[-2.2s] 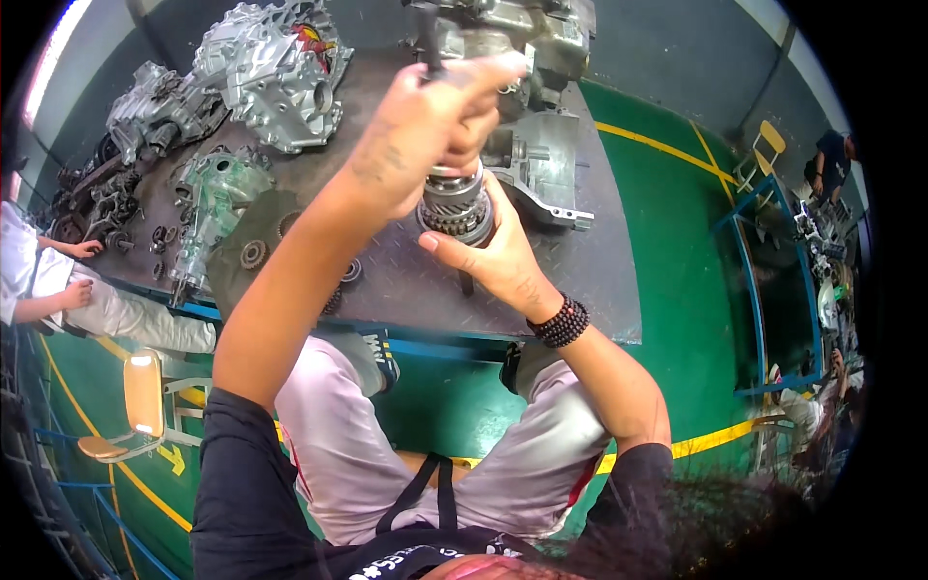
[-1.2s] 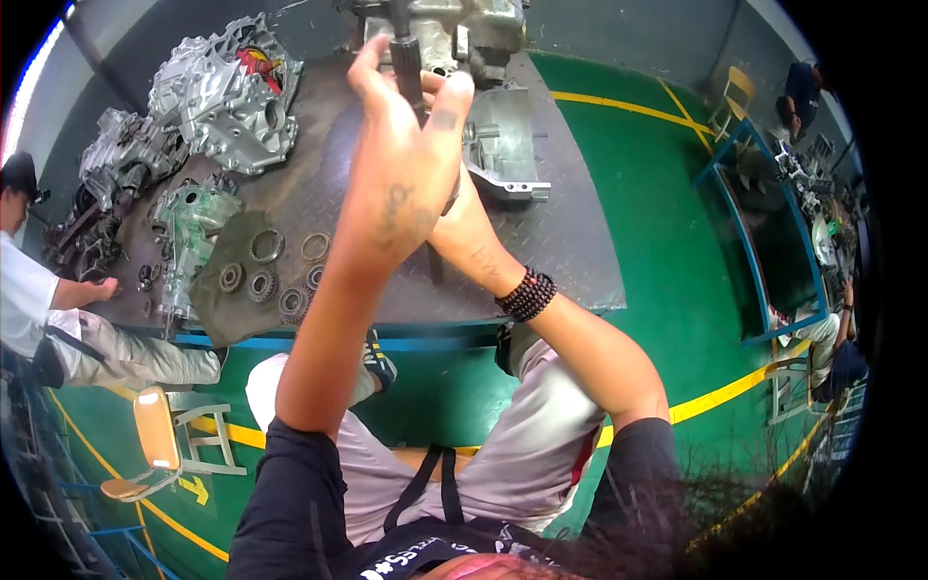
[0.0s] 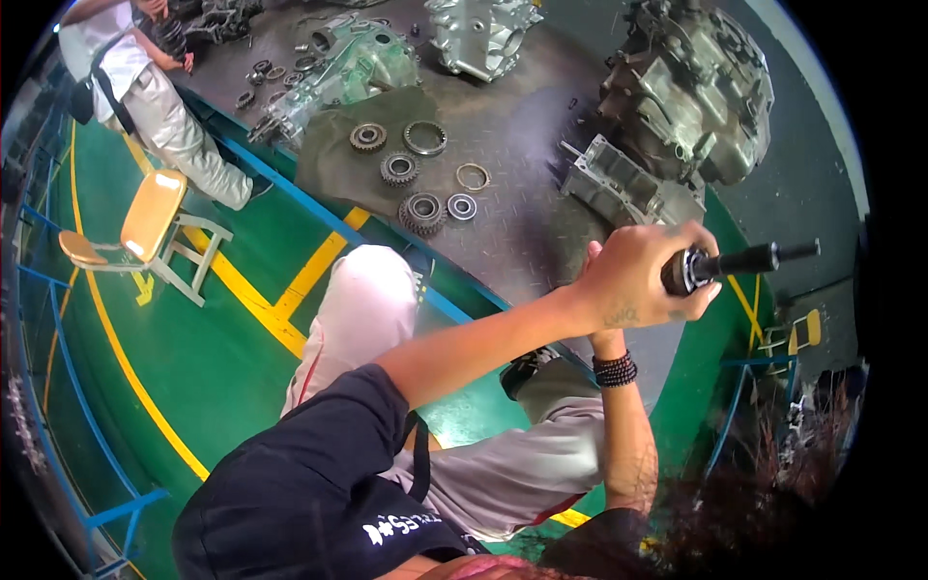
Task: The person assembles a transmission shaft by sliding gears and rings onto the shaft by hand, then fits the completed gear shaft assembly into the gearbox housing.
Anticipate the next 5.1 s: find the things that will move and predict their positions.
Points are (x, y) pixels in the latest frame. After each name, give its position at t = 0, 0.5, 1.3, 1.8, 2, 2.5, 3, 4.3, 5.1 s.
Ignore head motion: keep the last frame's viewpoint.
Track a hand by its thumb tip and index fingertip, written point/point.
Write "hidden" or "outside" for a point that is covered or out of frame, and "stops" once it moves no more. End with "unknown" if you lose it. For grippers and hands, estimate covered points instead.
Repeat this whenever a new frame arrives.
splined transmission shaft with gears: (670, 273) (607, 242) (593, 252) (580, 218) (582, 223) (579, 221) (587, 228) (593, 226) (628, 224)
left hand: (703, 291)/(700, 255) (602, 210)/(610, 193) (528, 237)/(581, 229) (527, 225)/(572, 220) (529, 227)/(575, 222) (529, 226)/(569, 224) (527, 227)/(574, 234) (539, 217)/(592, 229) (560, 226)/(620, 236)
right hand: (584, 267)/(596, 243) (587, 284)/(601, 271) (634, 247)/(648, 241) (613, 191)/(614, 190) (616, 197)/(619, 198) (610, 197)/(614, 198) (614, 206)/(616, 207) (614, 210)/(601, 182) (593, 214)/(596, 205)

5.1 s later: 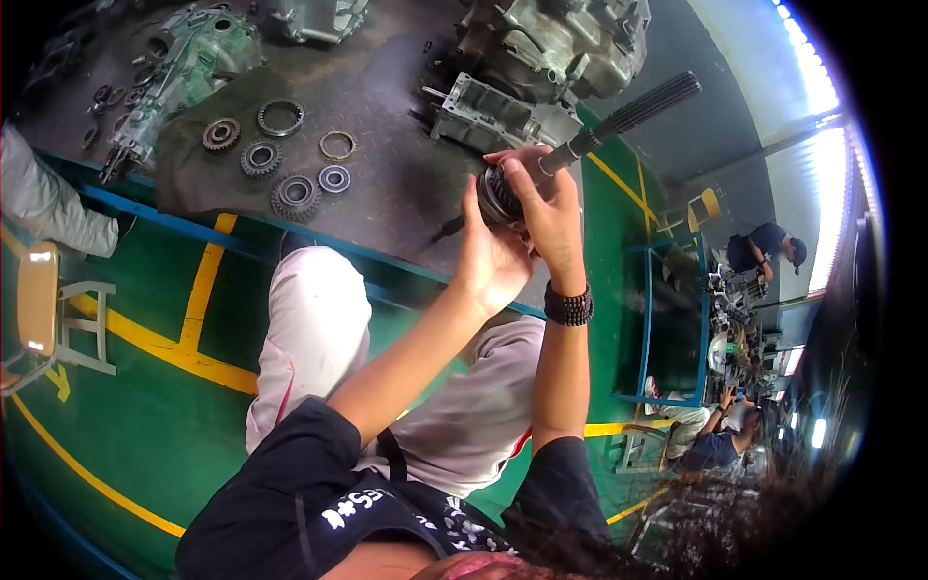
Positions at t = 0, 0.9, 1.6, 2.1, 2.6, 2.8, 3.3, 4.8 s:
splined transmission shaft with gears: (542, 168) (530, 177) (537, 168) (508, 164) (511, 165) (519, 157) (512, 151) (547, 163)
helical steel gear: (260, 158) (260, 158) (260, 158) (260, 158) (260, 158) (260, 158) (260, 158) (330, 67)
left hand: (469, 181)/(532, 179) (467, 238)/(461, 222) (518, 233)/(524, 197) (514, 215)/(509, 180) (495, 217)/(499, 182) (503, 203)/(502, 164) (500, 201)/(492, 162) (530, 220)/(531, 184)
right hand: (507, 166)/(506, 155) (488, 200)/(505, 163) (506, 202)/(520, 146) (560, 146)/(541, 136) (370, 165)/(368, 143) (302, 214)/(308, 167) (283, 213)/(277, 165) (212, 17)/(196, 4)

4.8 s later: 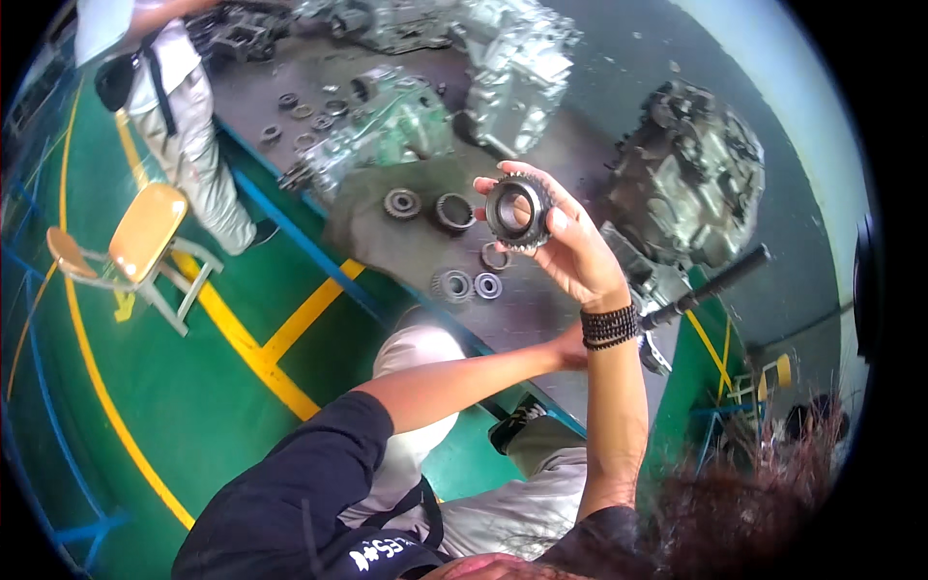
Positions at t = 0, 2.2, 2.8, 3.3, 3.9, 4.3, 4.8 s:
splined transmission shaft with gears: (648, 322) (630, 319) (629, 317) (646, 313) (639, 305) (656, 305) (652, 298)
helical steel gear: (518, 210) (675, 277) (602, 330) (622, 326) (623, 318) (640, 323) (637, 320)
left hand: (629, 359)/(634, 334) (624, 358)/(622, 328) (617, 362)/(623, 321) (617, 356)/(622, 312) (598, 332)/(607, 306) (612, 350)/(609, 316) (608, 347)/(607, 308)
right hand: (545, 213)/(500, 164) (691, 292)/(736, 270) (615, 346)/(647, 300) (621, 337)/(641, 292) (535, 292)/(540, 269) (429, 230)/(428, 201) (394, 220)/(396, 198)

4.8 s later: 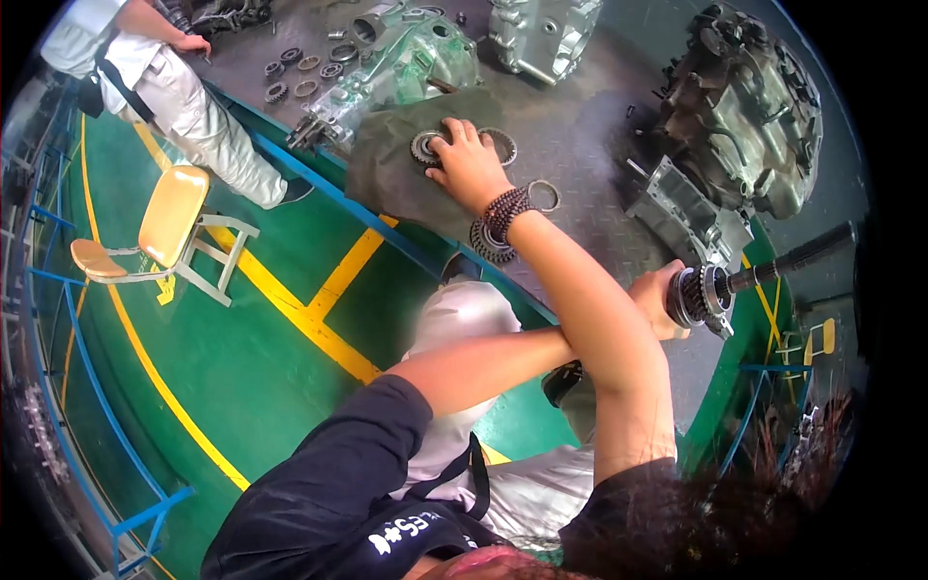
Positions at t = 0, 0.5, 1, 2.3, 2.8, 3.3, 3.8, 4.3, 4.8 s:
toothed synchronizer hub: (431, 146) (443, 183) hidden (760, 296) (738, 304) (727, 299) (729, 305) (724, 296) (715, 295)
left hand: (683, 333)/(685, 286) (692, 329)/(696, 285) (694, 335)/(702, 296) (696, 342)/(700, 298) (697, 340)/(701, 299) (695, 338)/(700, 293) (693, 349)/(701, 306) (686, 334)/(693, 299) (682, 339)/(696, 294)
right hand: (432, 169)/(433, 142) (432, 199)/(445, 191) unknown

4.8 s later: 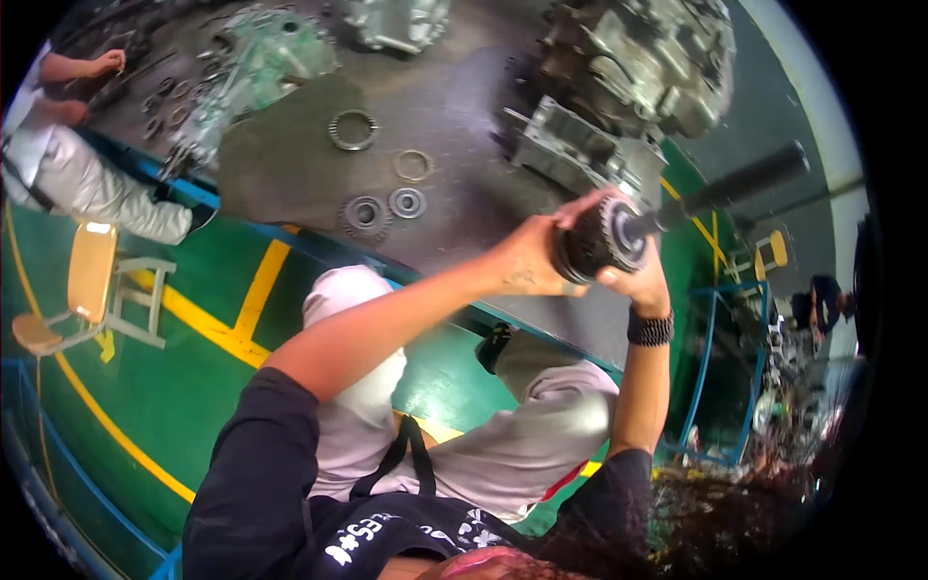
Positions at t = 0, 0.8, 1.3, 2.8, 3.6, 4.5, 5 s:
splined transmission shaft with gears: (635, 228) (626, 221) (632, 229) (631, 235) (655, 250) (666, 253) (666, 260)
helical steel gear: (587, 245) (576, 240) (589, 244) (575, 250) (612, 258) (615, 260) (616, 266)
toothed synchronizer hub: (616, 236) (602, 230) (617, 236) (601, 243) (641, 255) (647, 257) (647, 264)
steel synchronizer sleeve ring: (352, 130) (352, 130) (352, 130) (352, 130) (352, 130) (352, 130) (322, 69)
left hand: (587, 296)/(600, 238) (582, 285)/(585, 239) (593, 278)/(586, 236) (574, 287)/(579, 244) (595, 307)/(596, 259) (588, 298)/(588, 247) (588, 302)/(587, 254)
right hand: (597, 282)/(587, 208) (580, 260)/(583, 201) (581, 252)/(592, 200) (573, 271)/(580, 196) (374, 169)/(395, 140) (358, 149)/(385, 112) (272, 59)/(302, 43)

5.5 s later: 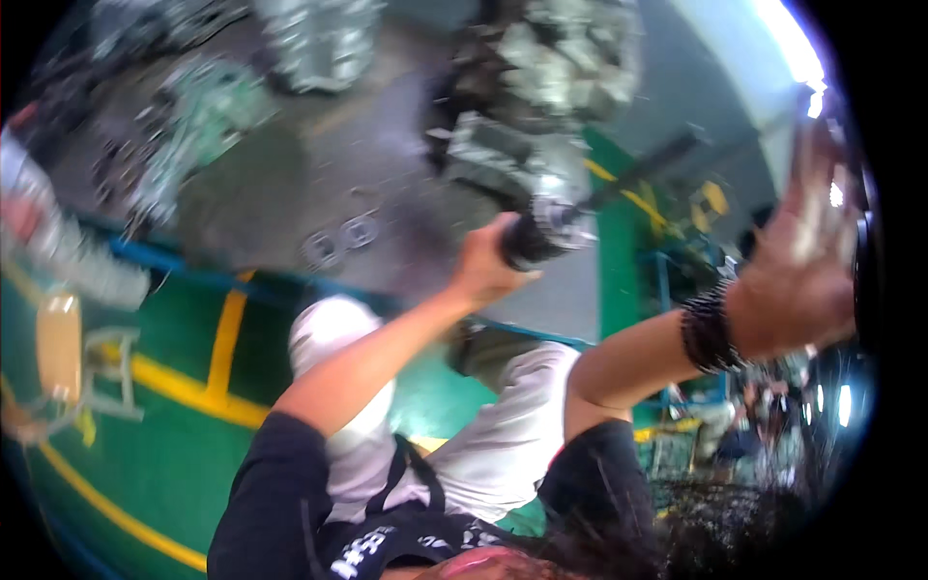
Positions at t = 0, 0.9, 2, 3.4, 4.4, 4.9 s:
steel synchronizer sleeve ring: (382, 92) (714, 122) (567, 218) (562, 221) (564, 215) (566, 214)
left hand: (541, 273)/(532, 231) (557, 280)/(550, 240) (543, 262)/(522, 234) (540, 254)/(517, 235) (555, 265)/(535, 206) (556, 260)/(538, 209)

